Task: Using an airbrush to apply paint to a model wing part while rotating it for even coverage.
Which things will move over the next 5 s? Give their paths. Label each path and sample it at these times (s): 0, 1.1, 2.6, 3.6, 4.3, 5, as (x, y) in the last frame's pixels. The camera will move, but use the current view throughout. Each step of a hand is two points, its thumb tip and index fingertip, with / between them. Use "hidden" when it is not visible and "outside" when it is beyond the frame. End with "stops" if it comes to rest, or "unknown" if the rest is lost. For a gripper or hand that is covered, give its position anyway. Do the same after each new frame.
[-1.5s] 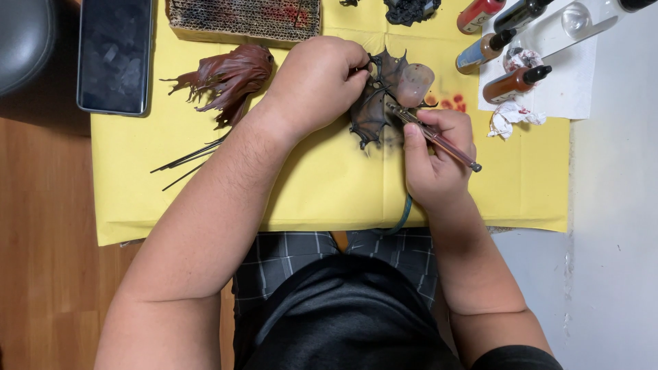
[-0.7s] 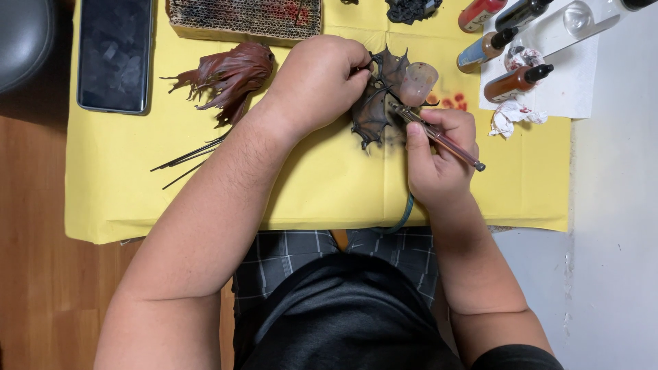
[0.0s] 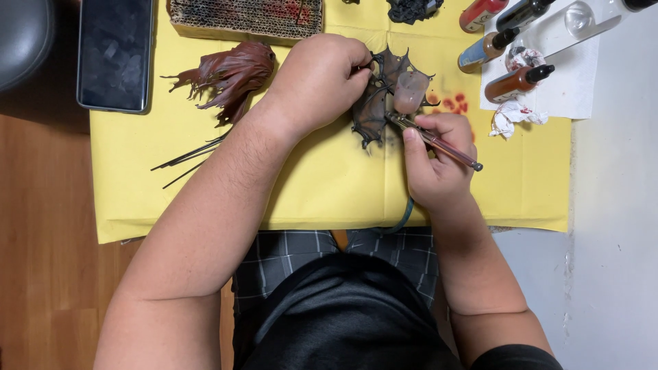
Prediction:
silver and pink airbrush with paint cup: (428, 137) (424, 138) (430, 137) (461, 135) (481, 131) (443, 142)
dark bat-like model wing: (394, 72) (394, 71) (394, 75) (406, 81) stops
dark bat-like model wing: (370, 114) (370, 114) (370, 114) (370, 114) (358, 113) (356, 133)
left hand: (364, 70)/(348, 81) (363, 69)/(350, 79) (366, 69)/(351, 78) (375, 69)/(381, 52) (325, 139)/(316, 133) (318, 121)/(317, 115)
right hand: (413, 130)/(421, 121) (410, 132)/(418, 125) (418, 129)/(426, 124) (450, 127)/(465, 118) (471, 119)/(485, 108) (426, 132)/(436, 119)

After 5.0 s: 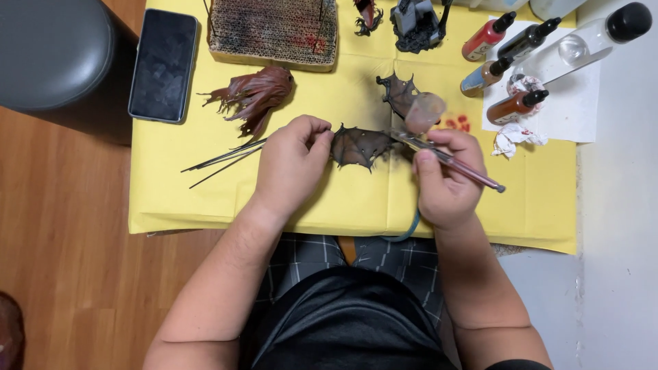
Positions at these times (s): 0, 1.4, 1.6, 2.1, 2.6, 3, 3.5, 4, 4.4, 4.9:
silver and pink airbrush with paint cup: (440, 156) (397, 164) (398, 164) (403, 161) (399, 161) (400, 163) (403, 162) stops
right hand: (424, 147)/(433, 135) (385, 154)/(392, 148) (387, 155)/(394, 149) (391, 151)/(395, 139) (389, 153)/(394, 144) (388, 155)/(395, 148) (391, 152)/(398, 146) stops

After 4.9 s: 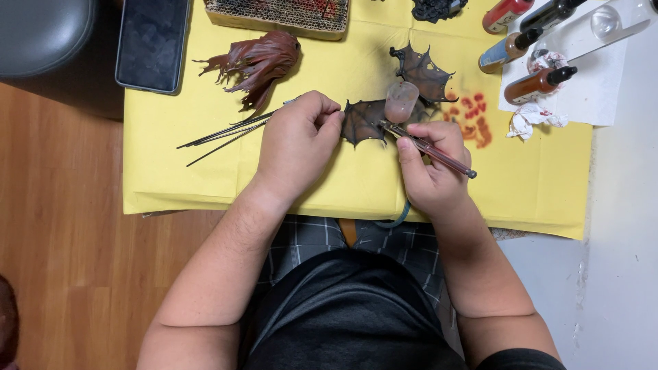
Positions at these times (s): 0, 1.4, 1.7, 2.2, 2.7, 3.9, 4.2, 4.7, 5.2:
silver and pink airbrush with paint cup: (421, 145) (431, 140) (430, 139) (426, 141) (426, 143) (447, 138) (434, 139) (429, 139) (435, 136)
dark bat-like model wing: (365, 120) (366, 119) (366, 119) (366, 119) (366, 119) (369, 110) stops
left hand: (337, 116)/(338, 115) (337, 117)/(338, 115) (337, 117)/(338, 115) (337, 117)/(338, 116) (337, 116)/(338, 115) (344, 106)/(342, 105) stops
right hand: (408, 132)/(415, 126) (421, 127)/(430, 120) (421, 126)/(429, 119) (416, 127)/(424, 122) (416, 131)/(423, 125) (419, 125)/(425, 117) (428, 124)/(435, 117) (418, 128)/(427, 121) (425, 125)/(433, 118)

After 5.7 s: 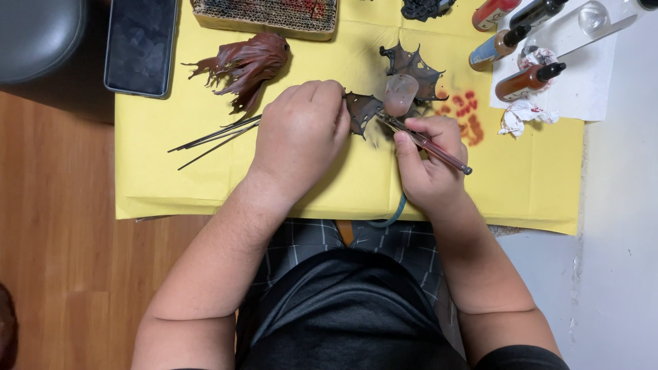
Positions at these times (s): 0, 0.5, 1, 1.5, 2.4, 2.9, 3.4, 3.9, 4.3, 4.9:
silver and pink airbrush with paint cup: (417, 139) (416, 146) (424, 141) (427, 138) (422, 140) (424, 140) (427, 141) (423, 146) (424, 147) (431, 140)

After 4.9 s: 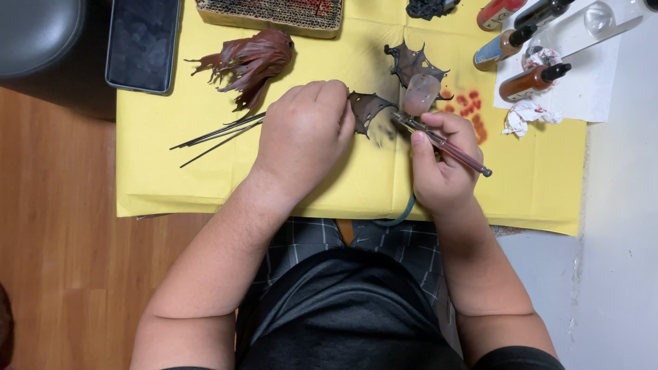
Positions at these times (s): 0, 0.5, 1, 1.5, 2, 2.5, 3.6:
silver and pink airbrush with paint cup: (435, 139) (432, 136) (431, 136) (473, 143) (498, 153) (495, 155) (486, 151)
dark bat-like model wing: (366, 108) (365, 108) (364, 108) (370, 95) (367, 84) (363, 126) (367, 134)
left hand: (342, 103)/(337, 106) (341, 103)/(336, 108) (341, 103)/(335, 108) (334, 105)/(336, 100) (330, 102)/(332, 92) (326, 137)/(322, 138) (331, 134)/(325, 132)
right hand: (413, 132)/(421, 125) (421, 124)/(429, 117) (419, 124)/(427, 117) (460, 129)/(479, 116) (488, 138)/(506, 129) (485, 142)/(502, 133) (474, 143)/(488, 132)

